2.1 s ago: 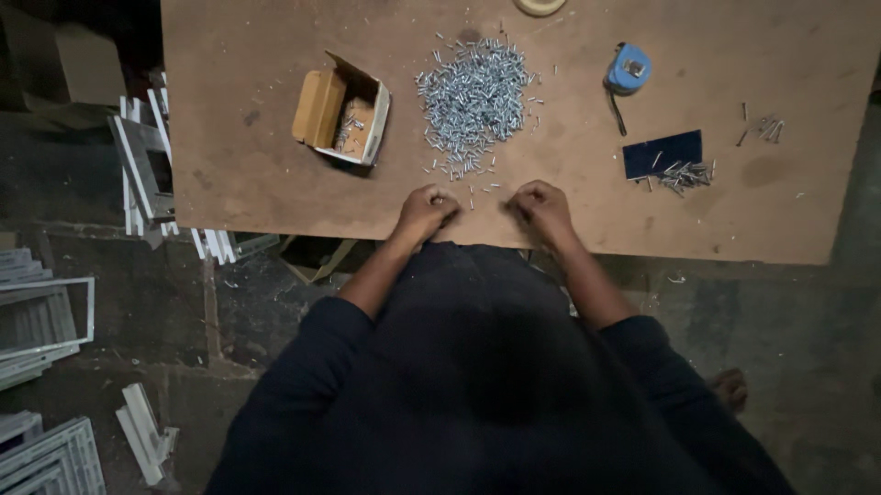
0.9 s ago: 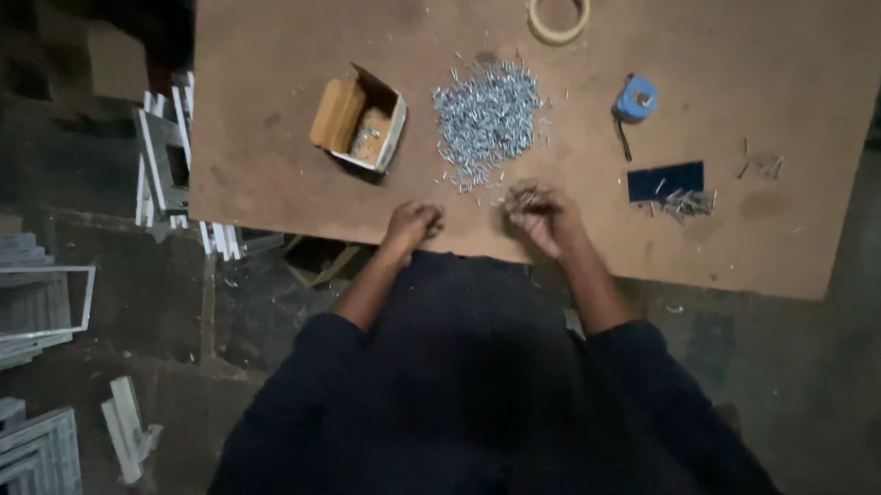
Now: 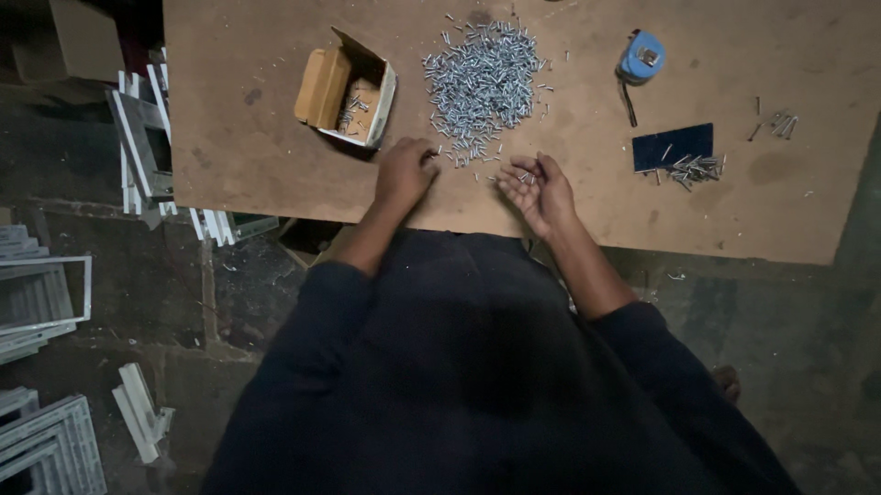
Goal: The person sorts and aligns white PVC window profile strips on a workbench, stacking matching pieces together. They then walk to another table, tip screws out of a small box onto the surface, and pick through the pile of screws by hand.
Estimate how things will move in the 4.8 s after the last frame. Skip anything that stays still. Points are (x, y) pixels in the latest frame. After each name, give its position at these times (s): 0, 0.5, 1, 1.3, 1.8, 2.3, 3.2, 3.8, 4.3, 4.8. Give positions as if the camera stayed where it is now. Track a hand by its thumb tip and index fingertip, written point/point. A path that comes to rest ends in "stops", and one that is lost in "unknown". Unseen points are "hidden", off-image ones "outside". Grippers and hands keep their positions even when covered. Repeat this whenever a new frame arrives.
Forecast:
left hand: (432, 166)/(429, 150) (438, 153)/(432, 147) (434, 152)/(437, 151) (430, 159)/(423, 153) (495, 176)/(490, 170) (503, 157)/(495, 146) (419, 211)/(414, 202) (447, 143)/(449, 124) (459, 100)/(466, 91) (451, 115)/(457, 113)
right hand: (543, 155)/(513, 161) (552, 161)/(521, 168) (555, 158)/(521, 166) (554, 157)/(521, 165) (526, 153)/(500, 160) (531, 143)/(504, 145) (403, 77)/(393, 76) (575, 184)/(560, 184) (578, 207)/(561, 203) (555, 154)/(548, 162)

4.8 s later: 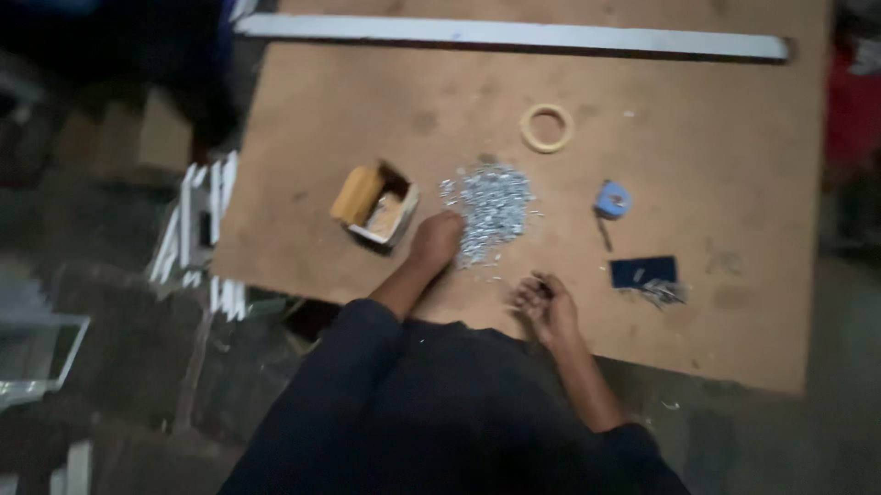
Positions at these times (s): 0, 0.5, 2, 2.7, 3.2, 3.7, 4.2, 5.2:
left hand: (455, 232)/(459, 231) (488, 233)/(481, 229) (462, 255)/(465, 248) (465, 258)/(465, 257) (468, 260)/(466, 261) (518, 251)/(513, 246) (456, 263)/(461, 252) (459, 263)/(462, 262)
right hand: (542, 273)/(535, 278) (520, 248)/(508, 249) (532, 251)/(518, 254) (531, 256)/(516, 259) (530, 256)/(516, 259) (532, 242)/(516, 245) (543, 261)/(531, 266) (541, 257)/(529, 261)

